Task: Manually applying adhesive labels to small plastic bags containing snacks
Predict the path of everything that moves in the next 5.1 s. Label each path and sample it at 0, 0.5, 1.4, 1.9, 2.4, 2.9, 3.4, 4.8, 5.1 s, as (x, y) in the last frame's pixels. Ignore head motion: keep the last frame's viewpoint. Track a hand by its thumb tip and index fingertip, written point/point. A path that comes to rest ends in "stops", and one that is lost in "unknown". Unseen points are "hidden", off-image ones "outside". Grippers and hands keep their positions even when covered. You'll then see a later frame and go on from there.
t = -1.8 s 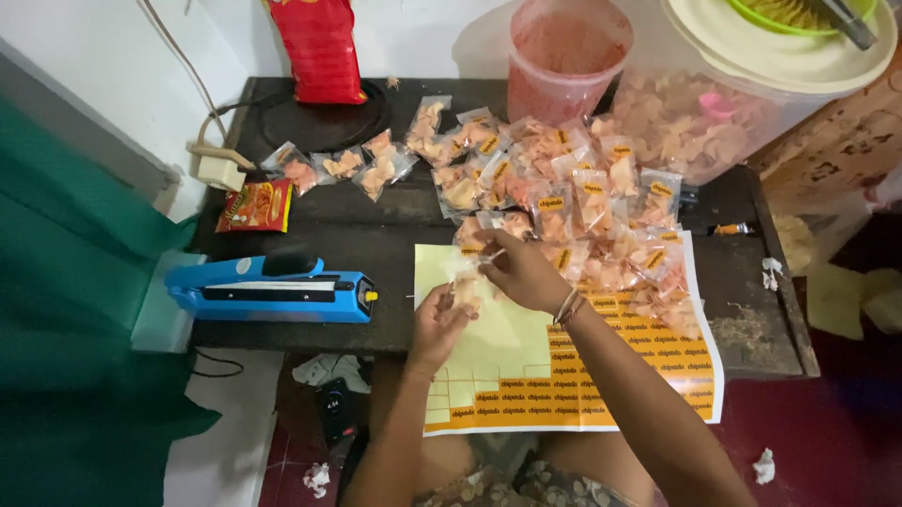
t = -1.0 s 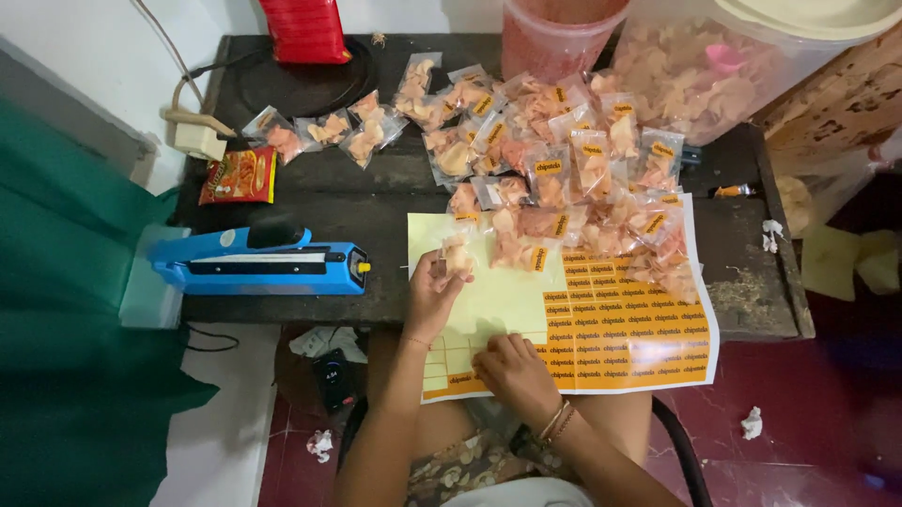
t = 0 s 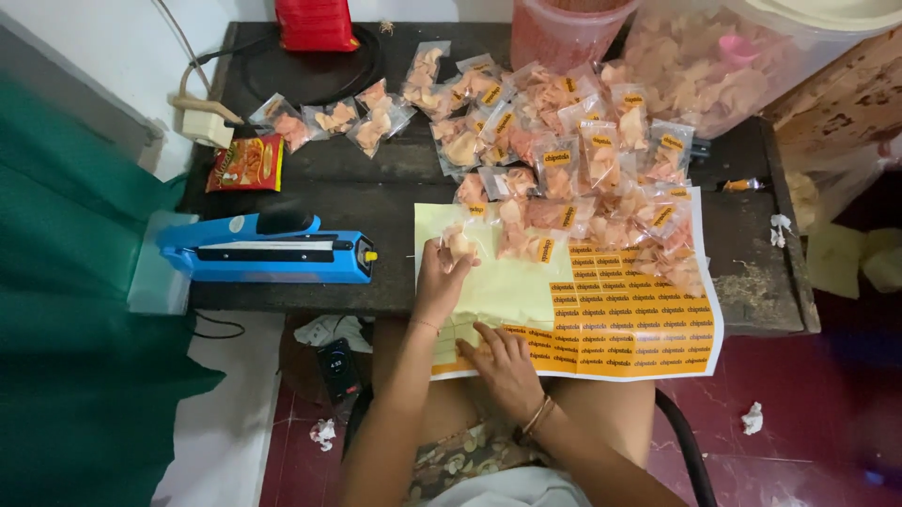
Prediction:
small clear snack bag: (458, 242) (457, 220) (477, 227) (482, 239) stops
small orange sticker label: (471, 360) (471, 360) (471, 360) (471, 360) (471, 360) (474, 341) hidden hidden hidden
left hand: (471, 254)/(458, 242) (466, 236)/(449, 231) (478, 244)/(465, 227) (423, 300)/(410, 294) (458, 351)/(460, 322) (457, 341)/(459, 323) (457, 335)/(464, 329) (460, 337)/(464, 322) (461, 332)/(455, 324)
right hand: (483, 362)/(459, 341) (469, 360)/(454, 344) (474, 355)/(461, 343) (477, 348)/(471, 338) (461, 368)/(466, 335) (462, 351)/(466, 327) (464, 343)/(468, 334) stops

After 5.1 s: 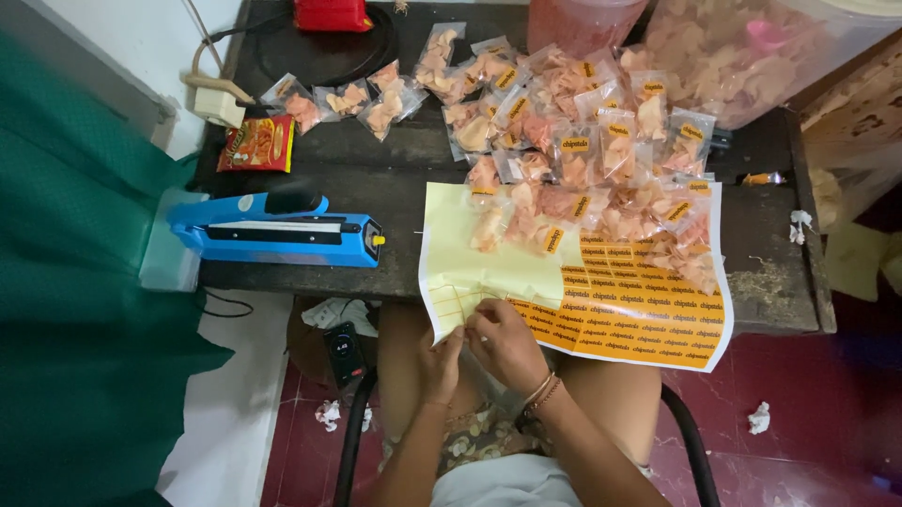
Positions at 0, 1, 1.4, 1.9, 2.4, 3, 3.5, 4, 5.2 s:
small clear snack bag: (489, 225) (489, 225) (489, 225) (490, 222) (486, 245) (497, 247) (498, 236) (500, 233) (507, 249)
small orange sticker label: hidden (499, 322) (545, 315) (558, 295) (537, 255) (527, 256) (527, 259) (534, 252) (519, 263)
left hand: (467, 318)/(462, 311) (441, 327)/(422, 317) (431, 306)/(412, 291) (499, 250)/(468, 213) (503, 257)/(470, 225) (516, 260)/(483, 226) (498, 249)/(491, 224) (497, 247)/(491, 217) (499, 256)/(502, 232)
right hand: (470, 331)/(469, 325) (501, 318)/(505, 319) (536, 316)/(541, 309) (552, 299)/(560, 284) (532, 255)/(532, 249) (523, 255)/(530, 249) (531, 256)/(533, 243) (529, 258)/(531, 243) (523, 259)/(527, 239)

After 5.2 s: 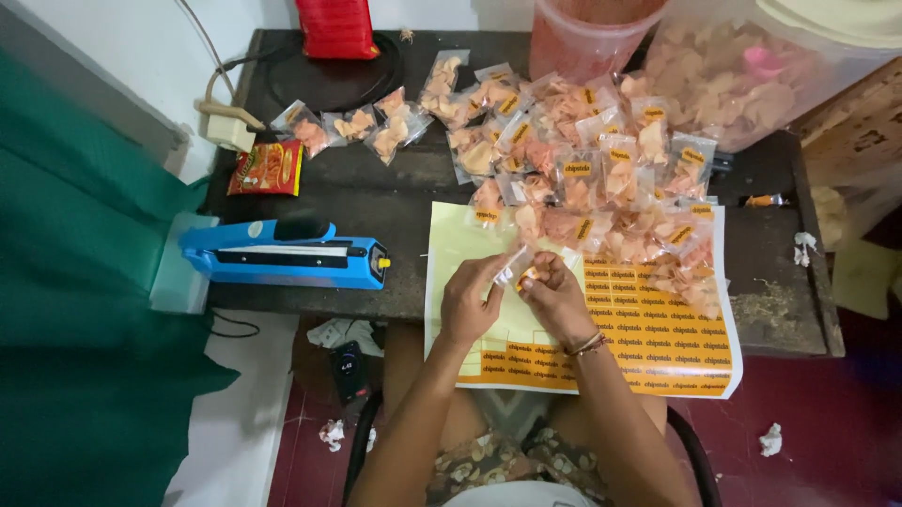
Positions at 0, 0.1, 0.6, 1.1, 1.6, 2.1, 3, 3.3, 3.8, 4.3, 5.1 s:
left hand: (502, 277)/(506, 254) (502, 277)/(506, 257) (494, 275)/(501, 262) (497, 277)/(500, 261) (490, 276)/(493, 262) (497, 281)/(489, 266) (503, 280)/(493, 271) (508, 283)/(499, 274) stops

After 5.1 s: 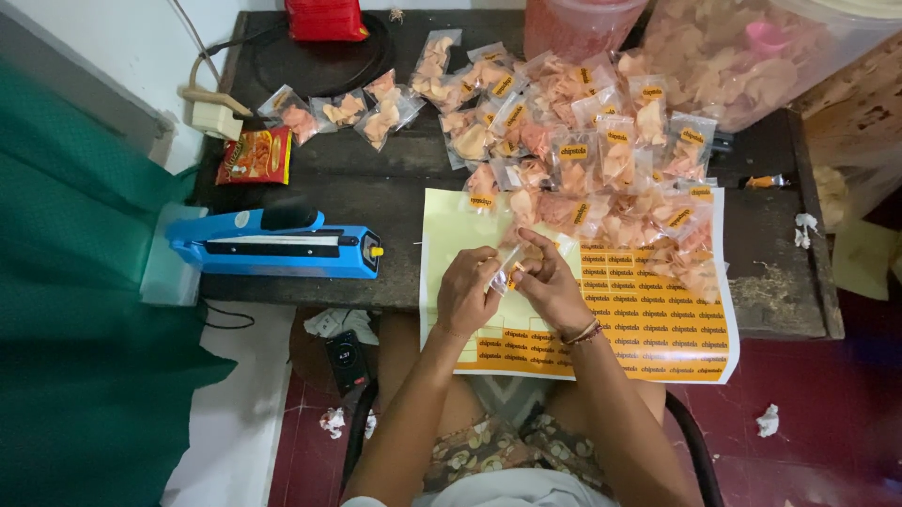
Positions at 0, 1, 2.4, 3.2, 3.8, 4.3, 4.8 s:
right hand: (511, 277)/(521, 230) (511, 273)/(518, 248) (518, 264)/(517, 279) (517, 272)/(513, 273) stops

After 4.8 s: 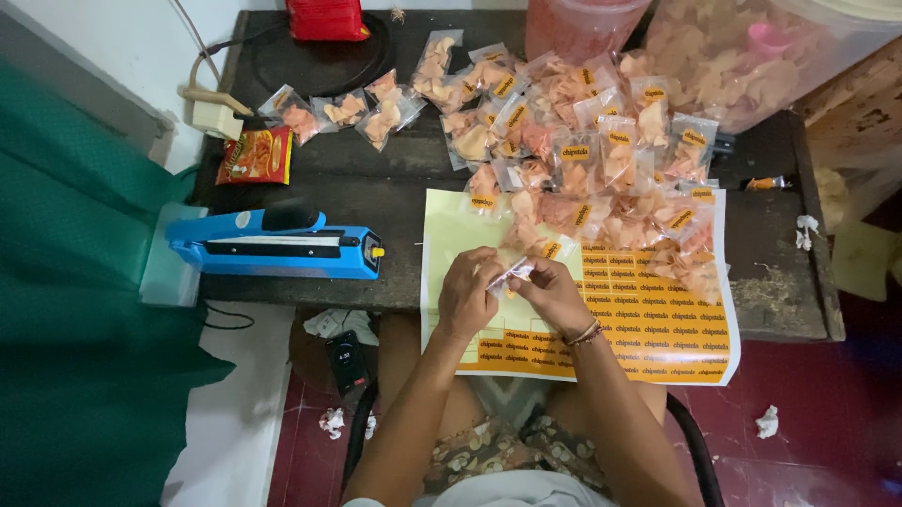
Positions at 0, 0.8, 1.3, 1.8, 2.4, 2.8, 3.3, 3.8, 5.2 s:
small orange sticker label: (513, 283) (522, 275) (521, 275) (521, 275) (516, 281) (514, 283) (519, 277) (511, 282) (502, 267)
left hand: (489, 272)/(500, 271) (500, 269)/(499, 270) (501, 269)/(498, 269) (498, 269)/(499, 270) (491, 269)/(498, 268) (496, 267)/(498, 268) (495, 268)/(498, 268) (491, 269)/(501, 264) (486, 269)/(491, 251)
right hand: (507, 281)/(508, 278) (504, 284)/(513, 271) (503, 287)/(513, 265) (503, 287)/(516, 262) (514, 276)/(516, 263) (519, 272)/(518, 262) (505, 285)/(516, 264) (519, 267)/(517, 264) (518, 264)/(507, 265)

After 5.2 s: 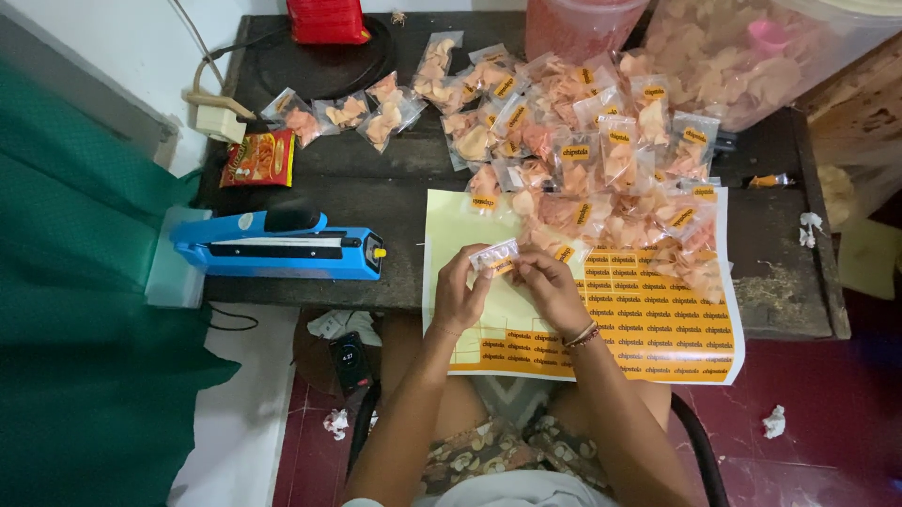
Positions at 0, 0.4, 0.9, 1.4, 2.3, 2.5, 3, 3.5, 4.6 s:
left hand: (487, 268)/(492, 251) (480, 266)/(493, 259) (483, 267)/(496, 263) (490, 267)/(498, 261) (492, 269)/(499, 266) (497, 273)/(499, 267) (496, 271)/(500, 268) (499, 274)/(496, 270) (499, 271)/(492, 257)
right hand: (519, 263)/(508, 265) (517, 265)/(514, 257) (509, 269)/(508, 261) (507, 271)/(508, 264) (506, 274)/(509, 266) stops

